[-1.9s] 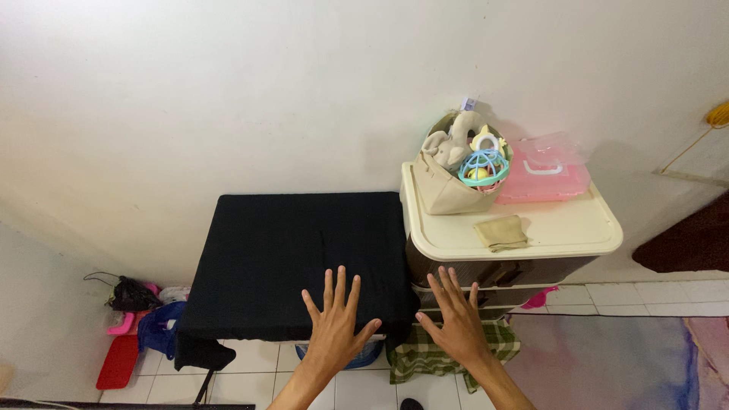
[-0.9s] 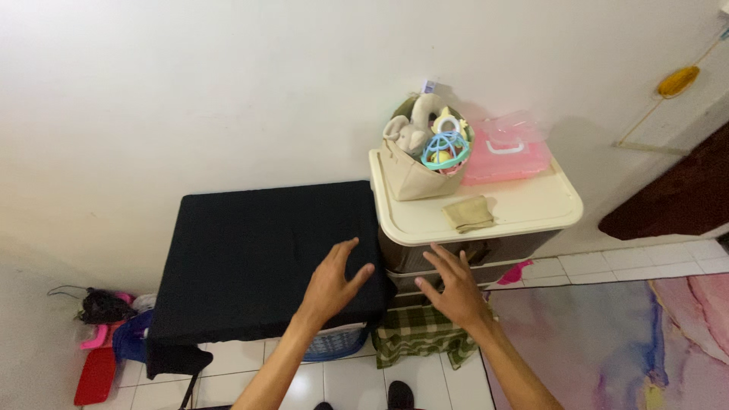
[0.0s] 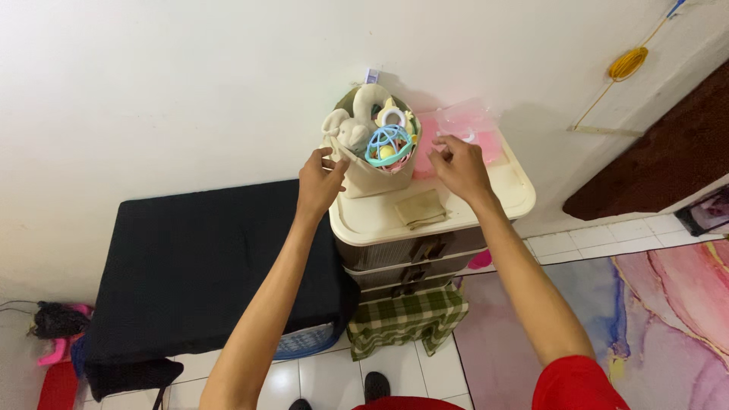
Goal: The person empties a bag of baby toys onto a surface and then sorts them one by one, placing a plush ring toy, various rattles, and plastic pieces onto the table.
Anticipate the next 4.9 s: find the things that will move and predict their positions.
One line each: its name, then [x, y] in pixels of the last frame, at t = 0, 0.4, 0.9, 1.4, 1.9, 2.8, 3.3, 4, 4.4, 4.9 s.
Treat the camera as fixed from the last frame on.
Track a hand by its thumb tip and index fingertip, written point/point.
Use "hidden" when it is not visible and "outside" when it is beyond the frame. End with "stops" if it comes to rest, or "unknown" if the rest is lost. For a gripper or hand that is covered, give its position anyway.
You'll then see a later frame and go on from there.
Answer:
beige fabric toy bag: [375, 148] [374, 147] [373, 146] [371, 146] [371, 147] [373, 151] [349, 177] [266, 244] [230, 282] [240, 291]
left hand: [348, 158]/[332, 149] [350, 148]/[330, 140] [345, 149]/[330, 143] [344, 145]/[339, 150] [338, 147]/[336, 161] [331, 146]/[329, 158] [302, 168]/[302, 184] [211, 238]/[215, 247] [173, 281]/[179, 287] [191, 294]/[194, 303]
right hand: [431, 152]/[434, 141] [414, 130]/[420, 122] [412, 130]/[413, 130] [410, 125]/[415, 132] [411, 126]/[416, 133] [417, 134]/[423, 141] [397, 158]/[402, 164] [321, 218]/[325, 222] [284, 258]/[290, 262] [288, 274]/[295, 277]

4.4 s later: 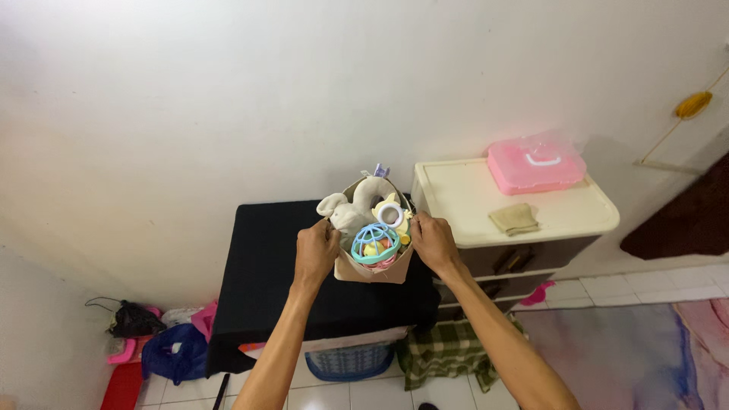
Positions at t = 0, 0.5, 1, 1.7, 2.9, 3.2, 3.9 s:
beige fabric toy bag: [374, 233] [375, 246] [380, 230] [379, 212] [377, 209] [376, 207] [381, 201]
left hand: [334, 228]/[335, 235] [338, 244]/[338, 252] [347, 226]/[346, 234] [350, 204]/[349, 212] [349, 205]/[349, 211] [347, 204]/[346, 207] [379, 227]/[364, 207]
right hand: [414, 219]/[416, 225] [411, 235]/[414, 239] [414, 216]/[416, 220] [409, 195]/[412, 202] [405, 196]/[410, 195] [407, 197]/[411, 191] [383, 233]/[380, 200]

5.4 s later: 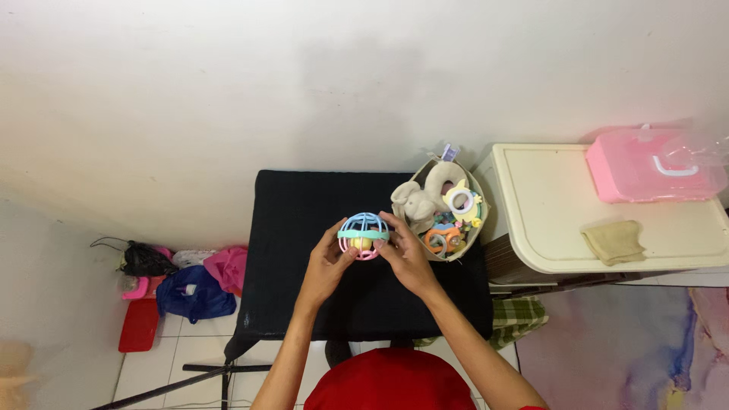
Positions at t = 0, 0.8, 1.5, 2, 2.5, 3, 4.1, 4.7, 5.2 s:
plush elephant ring toy: [428, 195] [428, 195] [428, 195] [428, 195] [428, 195] [428, 195] [430, 200] [431, 200] [409, 207]
yellow mirror rattle: [460, 202] [460, 202] [460, 202] [460, 202] [460, 202] [456, 205] [456, 211] [455, 214] [445, 223]
left hand: [358, 249]/[349, 221] [347, 240]/[341, 227] [350, 234]/[346, 229] [348, 234]/[341, 231] [342, 224]/[335, 224] [350, 221]/[336, 215] [426, 206]/[411, 191] [415, 198]/[413, 198] [383, 205]/[384, 204]
right hand: [377, 244]/[381, 216] [365, 239]/[372, 225] [371, 231]/[379, 223] [368, 260]/[385, 234] [431, 233]/[428, 219] [463, 207]/[466, 196] [462, 214]/[462, 199] [464, 214]/[465, 204] [458, 223]/[460, 212]

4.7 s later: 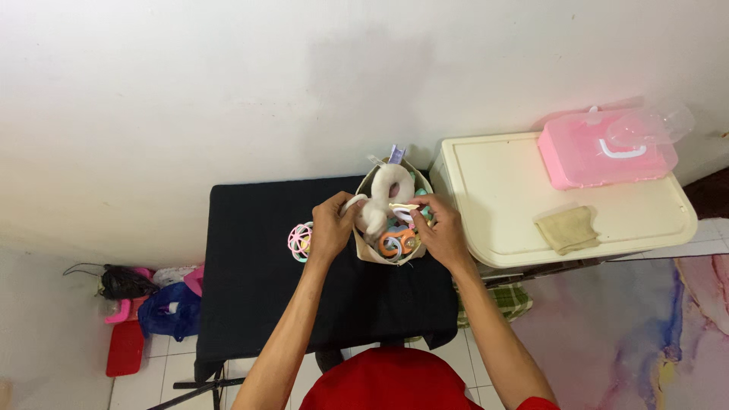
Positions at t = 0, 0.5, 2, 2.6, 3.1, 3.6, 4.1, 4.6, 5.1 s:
plush elephant ring toy: [379, 202] [352, 212] [281, 269] [264, 276] stops
yellow mirror rattle: [403, 213] [387, 226] [315, 280] [309, 285] stops
pink and purple turtle rattle: hidden hidden [414, 210] [414, 210] [414, 210] [420, 205] [418, 205] [419, 203] [422, 194]
left hand: [361, 202]/[361, 201] [322, 215]/[326, 212] [260, 286]/[260, 287] [277, 252]/[265, 242] [386, 236]/[378, 216] [389, 236]/[385, 223] [389, 234]/[387, 225] [391, 229]/[384, 229] [383, 220]/[378, 221]
right hand: [412, 212]/[412, 202] [401, 224]/[402, 212] [327, 269]/[328, 263] [321, 283]/[328, 270] [404, 235]/[411, 232] [415, 201]/[422, 189] [414, 203]/[420, 194] [416, 204]/[424, 193] [435, 192]/[443, 184]

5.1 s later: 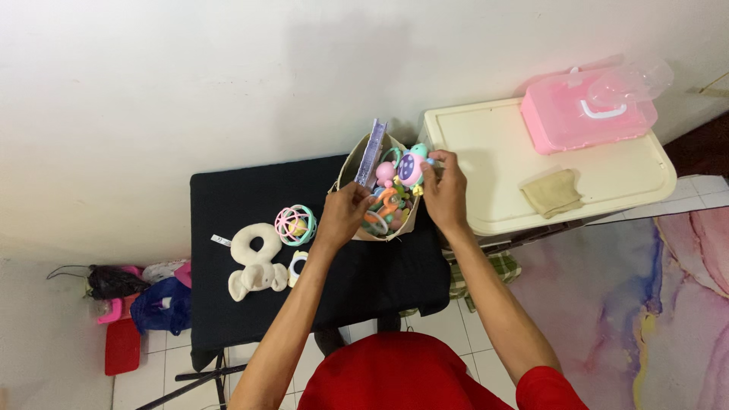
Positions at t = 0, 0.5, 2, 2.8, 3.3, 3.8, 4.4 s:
orange ring rattle: [383, 205] [339, 194] [304, 262] [310, 261] [311, 262] [312, 260] hidden
pink and purple turtle rattle: [411, 169] [402, 178] [333, 259] [338, 260] stops
left hand: [374, 197]/[368, 198] [321, 191]/[321, 192] [298, 257]/[296, 261] [300, 255]/[297, 258] [303, 258]/[301, 256] [309, 261]/[299, 258] [336, 223]/[321, 211]
right hand: [424, 165]/[431, 157] [430, 174]/[429, 170] [334, 259]/[345, 240] [337, 261]/[348, 242] [336, 260]/[346, 239] [329, 271]/[339, 239] [330, 271]/[337, 237]

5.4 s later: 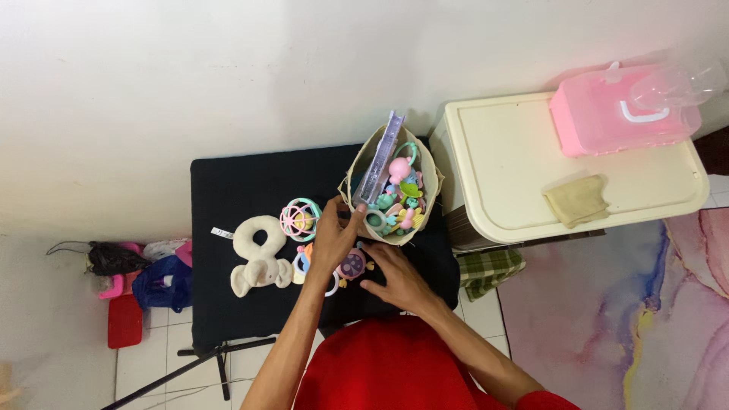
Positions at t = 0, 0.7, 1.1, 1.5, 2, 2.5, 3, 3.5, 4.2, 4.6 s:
beige fabric toy bag: [392, 188] [394, 193] [399, 191] [405, 190] stops
long lavender plastic piece: [380, 159] [380, 159] [380, 159] [380, 159] [396, 149] [396, 151] [393, 148] [391, 153] [388, 146] [383, 138]
left hand: [364, 206]/[348, 198] [354, 190]/[353, 195] [358, 189]/[359, 198] [386, 180]/[371, 164] [396, 165]/[385, 163] [392, 165]/[384, 162] [392, 164]/[380, 164] [391, 171]/[378, 167] [391, 164]/[378, 162] [388, 158]/[373, 152]
right hand: [361, 284]/[364, 245] [433, 176]/[441, 176] [443, 172]/[444, 172] [433, 179]/[446, 176] [430, 177]/[437, 169] [418, 188]/[420, 176] [413, 197]/[409, 179] [409, 180]/[416, 161] [414, 186]/[423, 160] [416, 189]/[420, 163]

